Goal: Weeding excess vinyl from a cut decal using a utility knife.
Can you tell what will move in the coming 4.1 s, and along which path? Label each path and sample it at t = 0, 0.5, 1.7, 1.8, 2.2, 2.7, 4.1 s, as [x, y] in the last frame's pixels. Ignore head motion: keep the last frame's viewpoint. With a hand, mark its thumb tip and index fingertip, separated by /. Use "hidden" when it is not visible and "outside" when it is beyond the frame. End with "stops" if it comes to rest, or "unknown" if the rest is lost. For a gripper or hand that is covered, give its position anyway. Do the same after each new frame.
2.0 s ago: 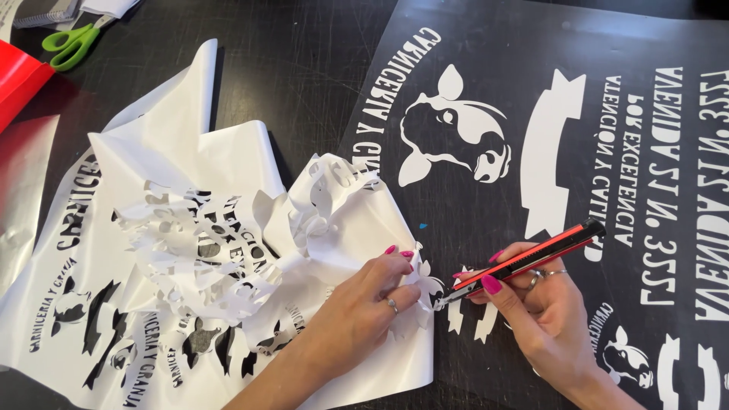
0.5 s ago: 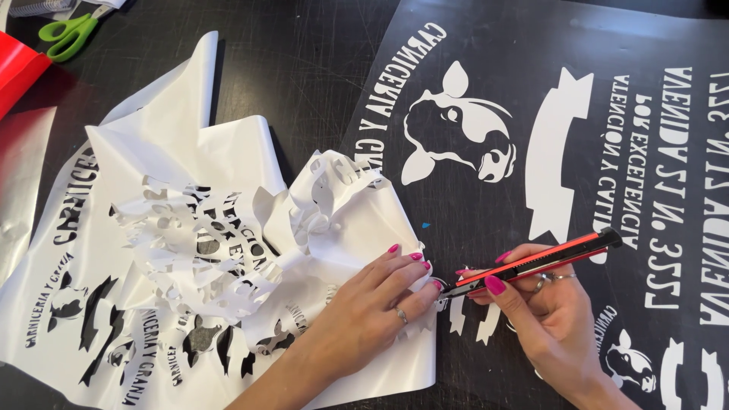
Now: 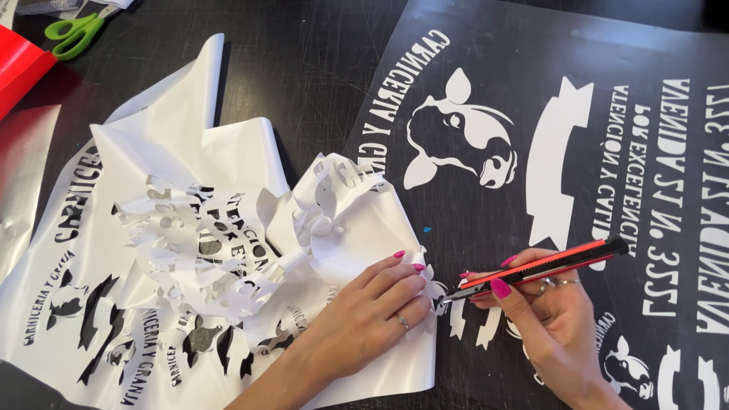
left hand: [416, 299]/[422, 300] [411, 297]/[418, 300] [426, 305]/[435, 296] [426, 303]/[434, 295] [440, 344]/[443, 329] [431, 329]/[416, 323] [449, 348]/[422, 332]
right hand: [496, 282]/[499, 280] [492, 290]/[470, 285] [497, 285]/[486, 314] [496, 284]/[491, 288] [493, 284]/[506, 268] [494, 282]/[509, 271] [500, 280]/[512, 269]

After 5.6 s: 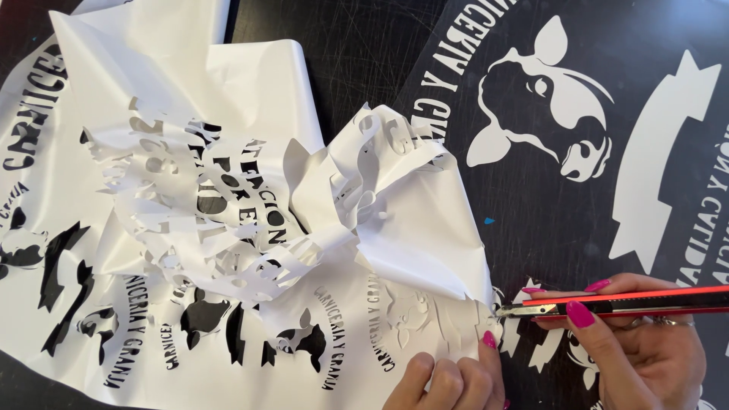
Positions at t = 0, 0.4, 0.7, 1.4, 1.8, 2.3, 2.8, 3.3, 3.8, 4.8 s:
red and black utility knife: [629, 303] [635, 304] [641, 303] [646, 299] [647, 303] [639, 304] [638, 303] [640, 303] stops
crumpled white excess vinyl sheet: [237, 210] [236, 208] [239, 206] [240, 206] [244, 205] [245, 206] [247, 205] [248, 207] [249, 208] [258, 211]
left hand: [486, 340]/[484, 352] [495, 349]/[490, 349] [514, 373]/[468, 353] [465, 361]/[447, 339] [465, 358]/[446, 336] [463, 353]/[445, 339] [458, 351]/[443, 336] [453, 349]/[447, 328] [450, 346]/[448, 328] [444, 340]/[433, 344]
right hand: [571, 302]/[587, 303] [576, 299]/[592, 299] [579, 300]/[593, 297] [590, 298]/[597, 305] [582, 308]/[598, 294] [576, 310]/[568, 310] [578, 309]/[592, 296] [578, 310]/[592, 295] [580, 309]/[593, 294] [586, 312]/[594, 294]

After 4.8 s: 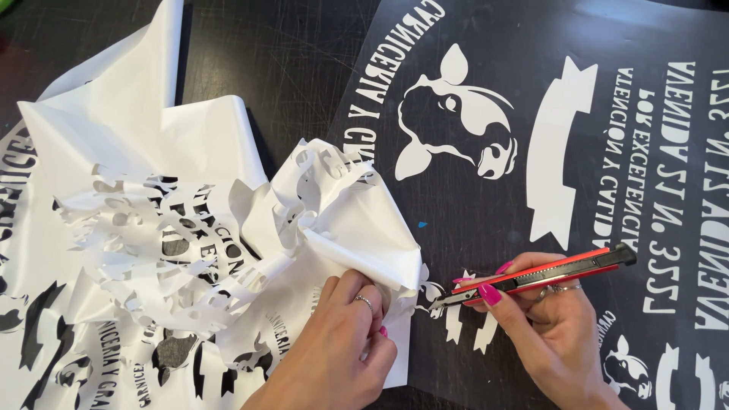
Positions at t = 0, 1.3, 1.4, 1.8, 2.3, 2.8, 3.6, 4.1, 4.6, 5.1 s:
red and black utility knife: [535, 278] [539, 275] [539, 275] [536, 276] [538, 277] [542, 276] [541, 277] [558, 269] outside [569, 317]
crumpled white excess vinyl sheet: [198, 247] [199, 251] [201, 250] [200, 248] [203, 248] [204, 247] [204, 248] [207, 252] [198, 267] [203, 267]
left hand: [380, 337]/[370, 342] [422, 310]/[417, 290] [421, 311]/[415, 294] [400, 317]/[405, 307] [393, 311]/[400, 307] [394, 311]/[414, 300] [393, 313]/[424, 278] [415, 322]/[412, 313] [400, 327]/[428, 279] [414, 323]/[412, 303]
right hand: [492, 292]/[499, 275] [489, 286]/[478, 283] [490, 286]/[486, 282] [489, 286]/[485, 283] [492, 288]/[477, 287] [493, 286]/[489, 282] [492, 288]/[486, 284] [513, 277]/[516, 268] outside [513, 303]/[510, 286]

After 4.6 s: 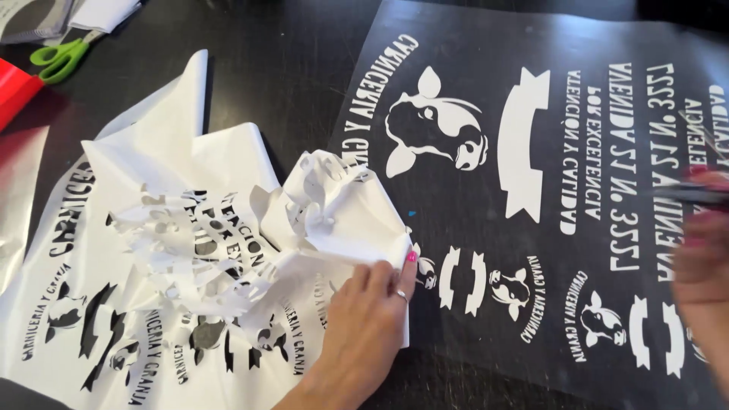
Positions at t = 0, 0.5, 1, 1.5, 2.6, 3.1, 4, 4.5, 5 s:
red and black utility knife: [709, 197] [514, 263] [510, 256] [506, 262] [505, 263] [504, 262] [505, 261] [525, 248] [553, 216]
crumpled white excess vinyl sheet: [222, 253] [226, 250] [236, 240] [240, 238] [237, 240] [237, 239] [237, 240] [238, 238] [227, 242]
left hand: [390, 298]/[409, 254] [400, 291]/[396, 274] [398, 279]/[399, 275] [400, 278]/[399, 276] [400, 278]/[398, 276] [400, 278]/[399, 276] [399, 280]/[397, 276] [399, 279]/[397, 277] [397, 285]/[396, 262]
right hand: [703, 227]/[673, 208] [471, 258]/[468, 246] [465, 257]/[466, 255] [458, 262]/[454, 260] [458, 265]/[455, 263] [453, 265]/[449, 265] [455, 264]/[451, 266] [482, 249]/[484, 241] [563, 219]/[543, 205]

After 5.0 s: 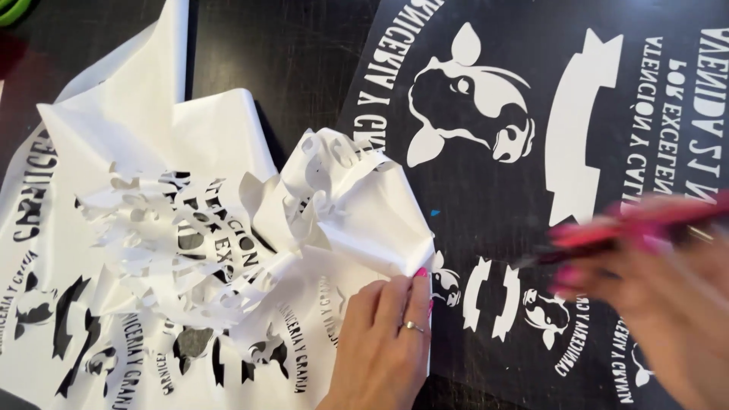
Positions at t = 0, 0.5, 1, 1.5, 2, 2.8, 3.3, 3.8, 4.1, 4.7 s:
red and black utility knife: [632, 231] [460, 178] [440, 185] stops
crumpled white excess vinyl sheet: [212, 244] [189, 246] [199, 238] [198, 240] [196, 241] [204, 236] stops
left hand: [420, 301]/[421, 274] [408, 290]/[388, 316] [401, 288]/[384, 289] [400, 290]/[384, 289] [405, 288]/[387, 290] [406, 284]/[392, 291] [413, 286]/[396, 294] stops
right hand: [647, 237]/[619, 215] [436, 209]/[438, 202] [418, 215]/[421, 213] stops

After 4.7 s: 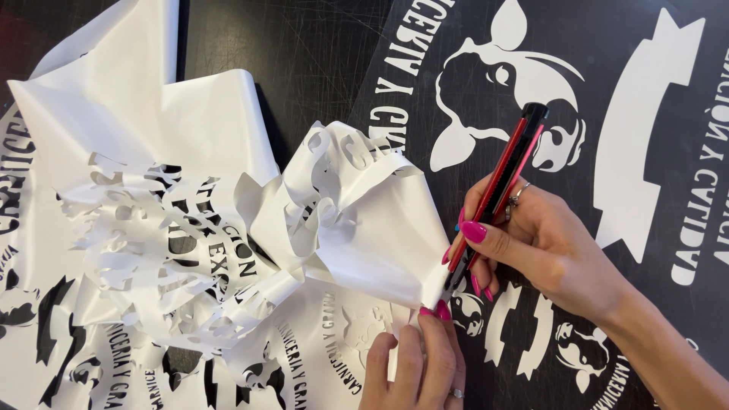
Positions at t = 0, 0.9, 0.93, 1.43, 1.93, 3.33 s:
red and black utility knife: [496, 197] [506, 190] [512, 186] [621, 193] [701, 297] [622, 308]
crumpled white excess vinyl sheet: [206, 245] [205, 246] [204, 247] [197, 260] [195, 261] [213, 251]
left hand: [447, 316]/[431, 321] [442, 314]/[427, 319] [443, 315]/[428, 322] [458, 367]/[447, 348] [462, 373]/[449, 349] [473, 342]/[452, 354]
right hand: [466, 230]/[467, 233] [477, 222]/[478, 226] [485, 212]/[484, 217] [601, 183]/[597, 172] [542, 368]/[495, 366] [550, 312]/[553, 299]

